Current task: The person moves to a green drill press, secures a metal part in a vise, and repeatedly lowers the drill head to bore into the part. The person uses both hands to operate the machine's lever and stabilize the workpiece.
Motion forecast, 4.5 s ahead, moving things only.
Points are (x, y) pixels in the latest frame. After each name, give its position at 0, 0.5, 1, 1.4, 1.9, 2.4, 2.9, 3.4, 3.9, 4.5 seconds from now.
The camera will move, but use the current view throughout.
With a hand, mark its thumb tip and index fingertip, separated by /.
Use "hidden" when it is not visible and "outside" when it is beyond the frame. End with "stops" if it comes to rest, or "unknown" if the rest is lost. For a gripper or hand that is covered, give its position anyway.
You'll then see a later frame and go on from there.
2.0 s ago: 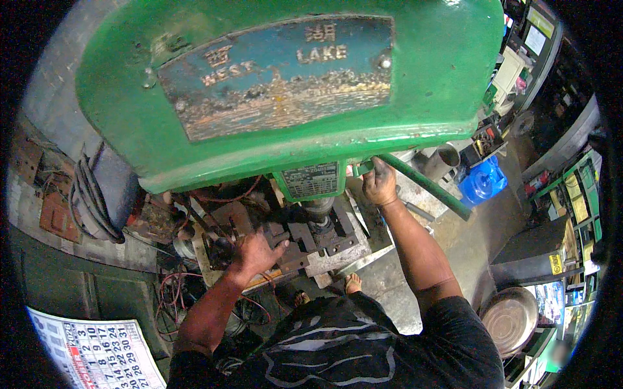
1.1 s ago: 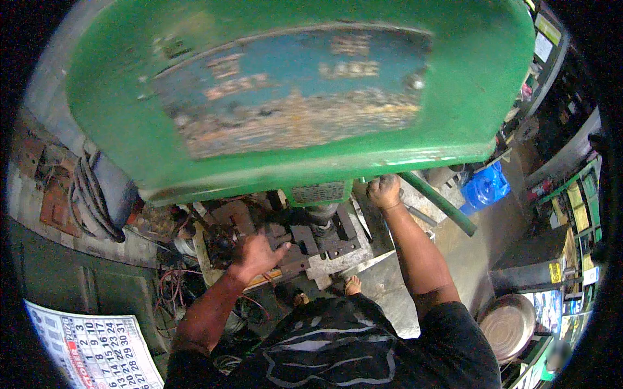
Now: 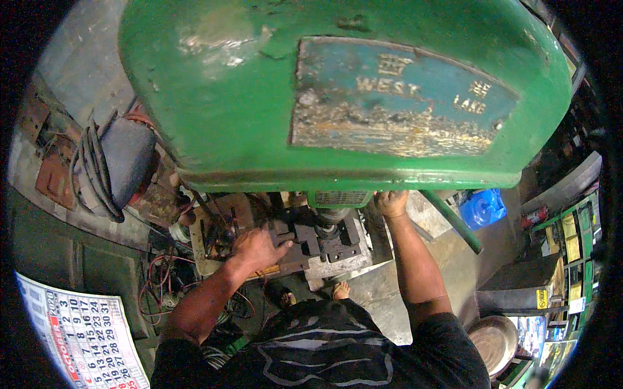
green spoked drill press feed lever: (430, 197) (431, 201) (433, 207) (433, 212) (424, 215) (425, 217) (426, 219) (425, 221) (422, 219) (428, 187)
right hand: (379, 184)/(382, 173) (373, 185)/(380, 171) (366, 186)/(370, 172) (366, 186)/(369, 174) (374, 178)/(370, 176) (373, 184)/(372, 175) (376, 180)/(373, 172) (368, 183)/(371, 174) (366, 185)/(378, 172) (378, 187)/(379, 183)

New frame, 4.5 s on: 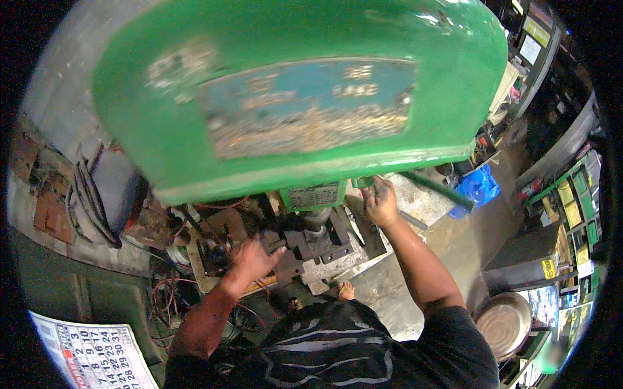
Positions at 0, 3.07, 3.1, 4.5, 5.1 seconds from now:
green spoked drill press feed lever: (411, 176) (385, 159) (388, 165) (382, 171) (383, 173)
right hand: (360, 184)/(362, 180) (487, 146)/(455, 131) (487, 159)/(452, 140) (470, 211)/(434, 225) (470, 209)/(433, 225)

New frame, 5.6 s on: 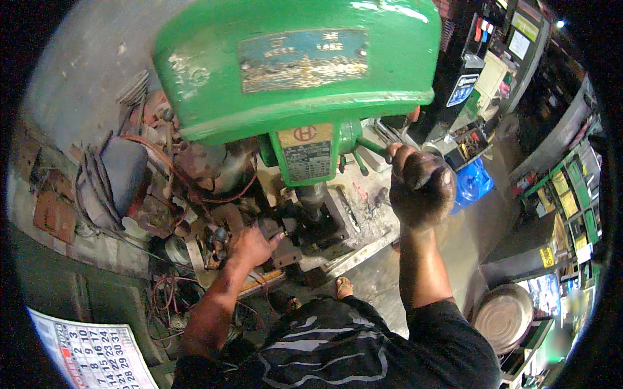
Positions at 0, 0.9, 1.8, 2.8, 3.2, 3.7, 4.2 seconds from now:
green spoked drill press feed lever: (372, 147) (373, 148) (375, 149) (372, 143) (375, 147) (343, 104) (347, 102)
left hand: (281, 235)/(256, 229) (281, 234)/(257, 231) (279, 231)/(254, 225) (281, 229)/(257, 227) (280, 230)/(255, 227) (257, 219)/(240, 216) (265, 214)/(242, 219)
right hand: (448, 172)/(417, 189) (448, 170)/(416, 184) (429, 159)/(403, 156) (398, 153)/(412, 148) (415, 163)/(399, 157) (360, 125)/(353, 112) (344, 122)/(334, 112)

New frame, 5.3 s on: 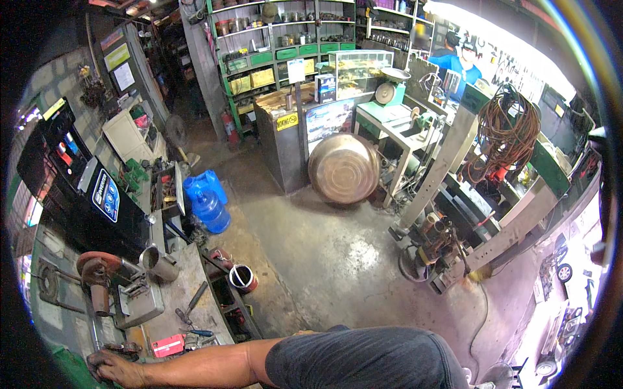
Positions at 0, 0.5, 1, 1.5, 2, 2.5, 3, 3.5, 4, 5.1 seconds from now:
green spoked drill press feed lever: (90, 370) (90, 369) (91, 369) (102, 374) hidden (94, 388) hidden hidden outside (99, 365)
right hand: (95, 365)/(87, 358) (94, 364)/(85, 353) (97, 367)/(86, 359) (118, 372)/(104, 368) (98, 353)/(101, 360) (101, 355)/(97, 353) (99, 358)/(101, 361) (98, 357)/(103, 361) (99, 354)/(104, 360) (89, 344)/(102, 354)

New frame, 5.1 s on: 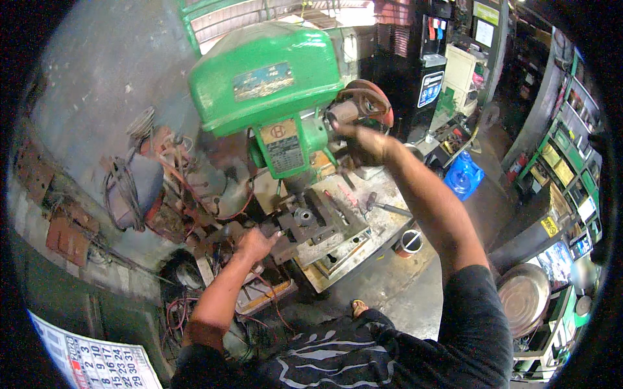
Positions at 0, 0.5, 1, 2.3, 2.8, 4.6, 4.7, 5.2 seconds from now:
green spoked drill press feed lever: (333, 139) (333, 158) stops
left hand: (280, 234)/(257, 239) (268, 244)/(252, 240) (247, 273)/(231, 264) (282, 236)/(263, 240) (284, 233)/(268, 234) (269, 227)/(251, 216) (268, 228)/(249, 221) (279, 242)/(256, 244)
right hand: (336, 121)/(324, 136) (411, 169)/(411, 173) (398, 173)/(399, 175) (390, 234)/(388, 236) (330, 191)/(321, 194) outside (419, 386)/(417, 387) (436, 281)/(450, 274)

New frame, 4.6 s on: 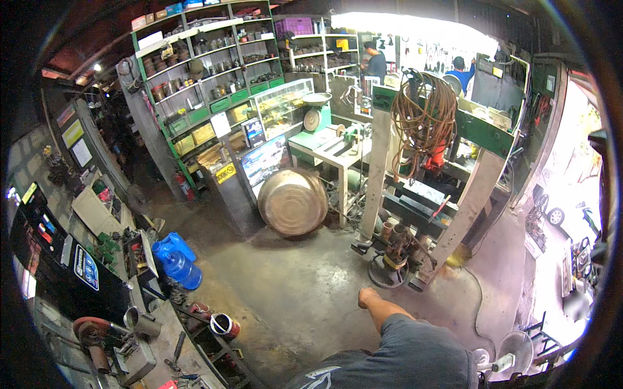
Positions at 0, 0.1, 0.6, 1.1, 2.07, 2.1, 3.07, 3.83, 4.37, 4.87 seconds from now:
right hand: (364, 304)/(365, 305) (353, 311)/(356, 311) (226, 327)/(222, 310) (75, 369)/(87, 383) outside outside outside outside outside outside

